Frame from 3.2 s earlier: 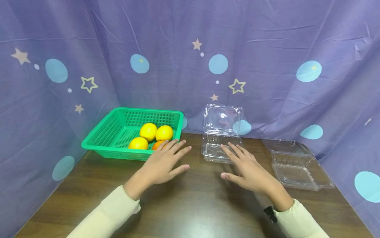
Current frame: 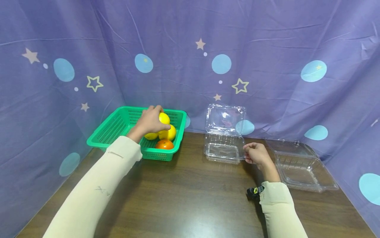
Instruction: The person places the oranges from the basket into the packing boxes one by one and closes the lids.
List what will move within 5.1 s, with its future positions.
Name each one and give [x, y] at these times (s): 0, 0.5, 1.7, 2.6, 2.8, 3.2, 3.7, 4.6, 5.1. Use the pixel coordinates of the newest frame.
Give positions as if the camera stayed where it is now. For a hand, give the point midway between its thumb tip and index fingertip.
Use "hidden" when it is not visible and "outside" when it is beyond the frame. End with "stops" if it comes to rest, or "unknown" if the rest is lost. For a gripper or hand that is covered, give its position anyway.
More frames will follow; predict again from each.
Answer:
yellow orange: [162, 122] [181, 120] [218, 136] [222, 144] [222, 144] [221, 141] [216, 145] stops
left hand: [162, 119] [181, 121] [217, 136] [219, 145] [219, 143] [218, 137] [202, 124] [173, 117] [171, 124]

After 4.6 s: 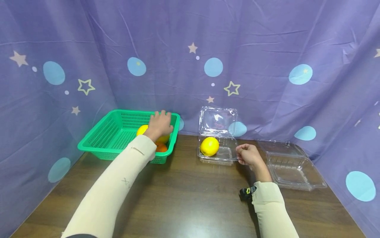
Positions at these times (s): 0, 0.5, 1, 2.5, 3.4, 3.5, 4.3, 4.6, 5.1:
yellow orange: [163, 138] [163, 138] [165, 135] [164, 125] [177, 121] [183, 121] [216, 129] [225, 135] [229, 145]
left hand: [166, 120] [164, 127] [163, 132] [166, 125] [179, 121] [183, 121] [217, 129] [226, 135] [230, 146]

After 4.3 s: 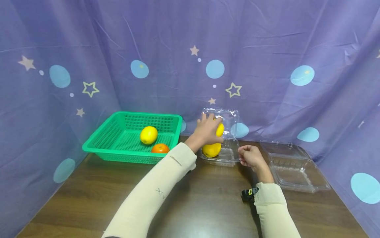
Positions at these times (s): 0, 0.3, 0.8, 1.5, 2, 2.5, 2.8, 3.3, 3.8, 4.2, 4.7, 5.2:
yellow orange: [218, 130] [226, 136] [231, 146] [232, 148] [232, 150] [232, 151] [229, 152] stops
left hand: [218, 130] [227, 136] [232, 147] [232, 149] [231, 153] [232, 150] [228, 141] [212, 131] [198, 126] [199, 129] [199, 129] [200, 122]

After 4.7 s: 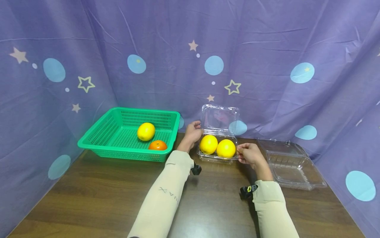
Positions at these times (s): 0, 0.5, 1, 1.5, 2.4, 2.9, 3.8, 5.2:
left hand: [197, 126] [198, 120] [199, 114] [199, 117] [199, 124] [199, 133] [197, 149] [197, 152]
right hand: [233, 149] [233, 149] [233, 149] [235, 146] [239, 130] [237, 140] [237, 156] [236, 159]

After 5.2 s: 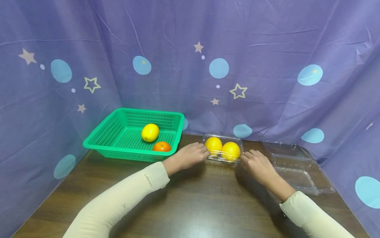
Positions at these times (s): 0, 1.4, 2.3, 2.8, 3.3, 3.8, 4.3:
left hand: [201, 154] [200, 154] [203, 152] [204, 146] [206, 149] unknown
right hand: [240, 162] [239, 163] [236, 160] [220, 149] [216, 152] unknown

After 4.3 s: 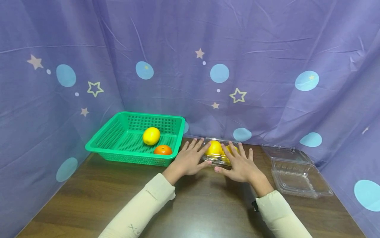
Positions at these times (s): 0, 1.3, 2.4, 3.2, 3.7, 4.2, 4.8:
yellow orange: [214, 149] [214, 149] [214, 149] [213, 143] stops
yellow orange: [227, 155] [227, 155] [228, 154] [226, 146] stops
clear plastic clamshell box: [222, 153] [222, 153] [221, 152] [219, 145] stops
right hand: [214, 156] [218, 155] [220, 155] [218, 147] [217, 145] stops

